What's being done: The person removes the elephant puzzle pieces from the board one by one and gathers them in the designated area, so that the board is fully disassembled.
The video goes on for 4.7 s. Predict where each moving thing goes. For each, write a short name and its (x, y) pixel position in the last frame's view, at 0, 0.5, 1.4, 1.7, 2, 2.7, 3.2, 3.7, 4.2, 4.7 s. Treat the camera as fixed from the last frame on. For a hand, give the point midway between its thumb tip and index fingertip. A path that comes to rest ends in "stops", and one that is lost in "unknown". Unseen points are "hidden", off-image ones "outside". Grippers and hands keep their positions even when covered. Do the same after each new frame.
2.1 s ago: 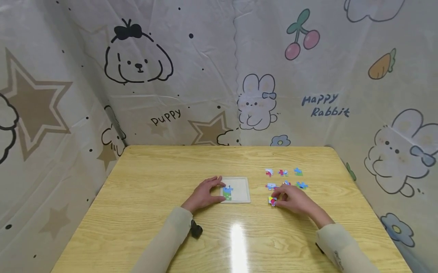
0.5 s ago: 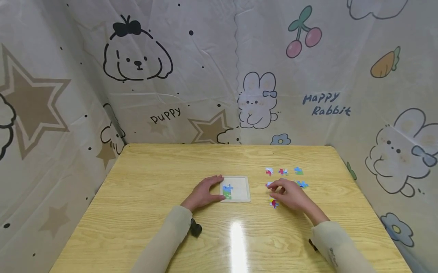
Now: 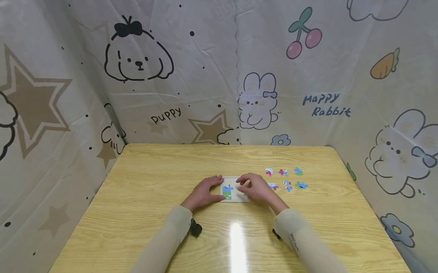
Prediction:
light blue puzzle piece: (227, 190) (227, 190) (228, 189) (228, 189) (229, 189) (234, 186) (241, 187) (253, 189) (267, 195) (281, 198)
right hand: (237, 184) (228, 187) (228, 188) (227, 187) (228, 187) (234, 184) (241, 185) (253, 187) (266, 192) (281, 196)

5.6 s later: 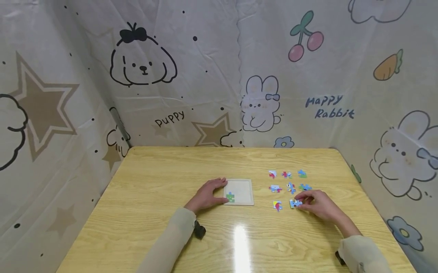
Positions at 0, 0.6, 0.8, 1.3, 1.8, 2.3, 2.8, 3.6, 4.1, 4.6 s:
right hand: (293, 202) (292, 202) (292, 202) (292, 203) (292, 200) (270, 189) (241, 188) (230, 194) stops

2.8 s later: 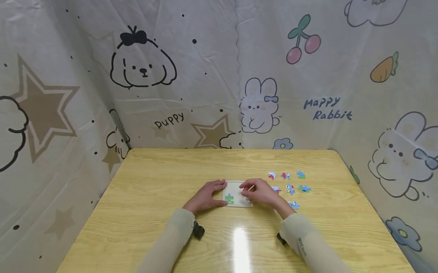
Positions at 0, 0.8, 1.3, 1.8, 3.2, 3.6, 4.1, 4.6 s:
green puzzle piece: (229, 199) (229, 199) (229, 199) (229, 199) (232, 198) (234, 197) (241, 196) (250, 196)
right hand: (240, 189) (230, 195) (230, 197) (230, 197) (232, 196) (234, 195) (241, 194) (250, 194)

